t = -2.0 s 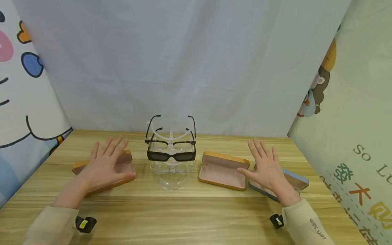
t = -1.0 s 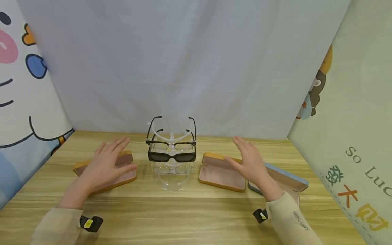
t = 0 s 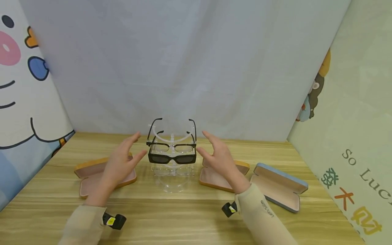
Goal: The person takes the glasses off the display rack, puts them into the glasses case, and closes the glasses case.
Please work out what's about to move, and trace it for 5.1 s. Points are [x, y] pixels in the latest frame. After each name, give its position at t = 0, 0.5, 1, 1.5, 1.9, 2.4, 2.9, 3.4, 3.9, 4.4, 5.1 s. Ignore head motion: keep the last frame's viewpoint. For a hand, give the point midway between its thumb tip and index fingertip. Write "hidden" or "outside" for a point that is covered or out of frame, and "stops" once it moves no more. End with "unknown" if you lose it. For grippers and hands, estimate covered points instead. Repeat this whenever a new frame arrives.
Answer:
black half-rim eyeglasses: [171, 146] [171, 146] [172, 145] [172, 145] [173, 143] [178, 144] [189, 146] [198, 152] [205, 158] [212, 162] [219, 167]
left hand: [144, 140] [148, 138] [152, 141] [152, 142] [153, 139] [156, 140] [166, 142] [175, 147] [181, 151] [189, 156] [196, 160]
right hand: [197, 138] [192, 137] [190, 141] [191, 142] [192, 141] [197, 140] [208, 143] [217, 149] [224, 154] [230, 159] [237, 163]

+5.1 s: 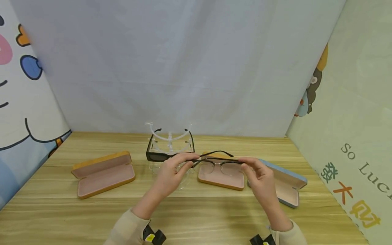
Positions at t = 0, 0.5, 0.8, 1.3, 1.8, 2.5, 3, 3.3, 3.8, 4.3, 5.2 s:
black half-rim eyeglasses: [218, 165] [222, 166] [226, 167] [239, 170] [247, 173] [259, 177] [266, 180] [270, 181] [277, 183] [275, 184] [273, 185]
left hand: [195, 158] [200, 160] [204, 162] [215, 163] [222, 164] [232, 165] [240, 167] [242, 169] [253, 172] [253, 173] [253, 179]
right hand: [235, 160] [240, 161] [244, 163] [254, 166] [261, 170] [273, 174] [279, 178] [282, 180] [288, 184] stops

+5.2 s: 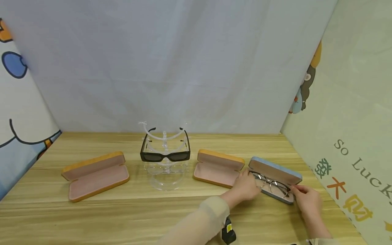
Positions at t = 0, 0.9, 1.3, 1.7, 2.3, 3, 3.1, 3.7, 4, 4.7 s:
left hand: [249, 176] [247, 168] [251, 164] [252, 166] [251, 170] [250, 175] [249, 175] [244, 172] [234, 170] [204, 170]
right hand: [285, 183] [289, 174] [289, 176] [287, 180] [284, 184] [284, 184] [284, 184] [275, 168] [258, 164] [226, 158]

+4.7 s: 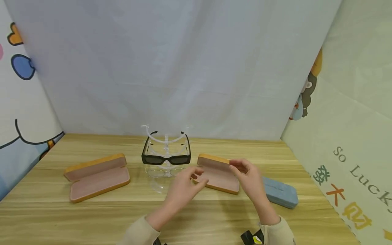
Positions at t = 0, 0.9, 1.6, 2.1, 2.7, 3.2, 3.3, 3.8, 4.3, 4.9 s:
black sunglasses: [167, 159] [167, 159] [166, 159] [166, 158] [168, 157] [172, 154] [173, 154] [177, 154] [192, 151] [207, 145]
left hand: [204, 173] [153, 149] [152, 150] [149, 148] [143, 147] [144, 148] [144, 148] [144, 149] [153, 145] [171, 136]
right hand: [226, 162] [197, 154] [185, 156] [187, 155] [189, 153] [197, 148] [198, 147] [205, 148] [221, 147] [235, 144]

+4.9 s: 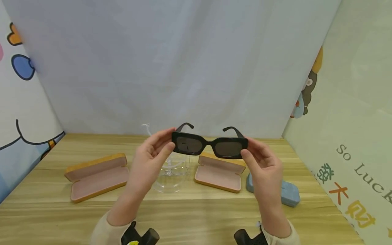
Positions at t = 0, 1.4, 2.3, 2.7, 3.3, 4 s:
black sunglasses: [209, 145] [217, 144] [218, 146] [217, 146] [216, 146] [214, 161]
left hand: [174, 136] [181, 140] [184, 138] [186, 138] [189, 141] [189, 157]
right hand: [238, 144] [241, 142] [241, 140] [239, 141] [234, 140] [231, 152]

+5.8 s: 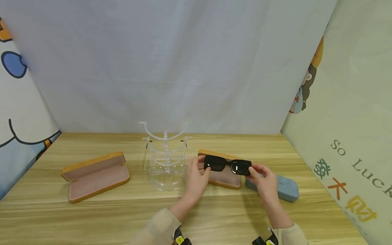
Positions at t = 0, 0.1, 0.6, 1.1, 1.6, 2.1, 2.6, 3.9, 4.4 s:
black sunglasses: [228, 165] [227, 165] [225, 168] [221, 170] [219, 172] [219, 173] [219, 173] [221, 179] [221, 179]
left hand: [205, 160] [205, 161] [205, 166] [203, 169] [202, 171] [202, 164] [202, 160] [200, 162] [200, 163]
right hand: [243, 163] [243, 165] [241, 170] [237, 172] [234, 175] [237, 163] [234, 161] [236, 166] [235, 168]

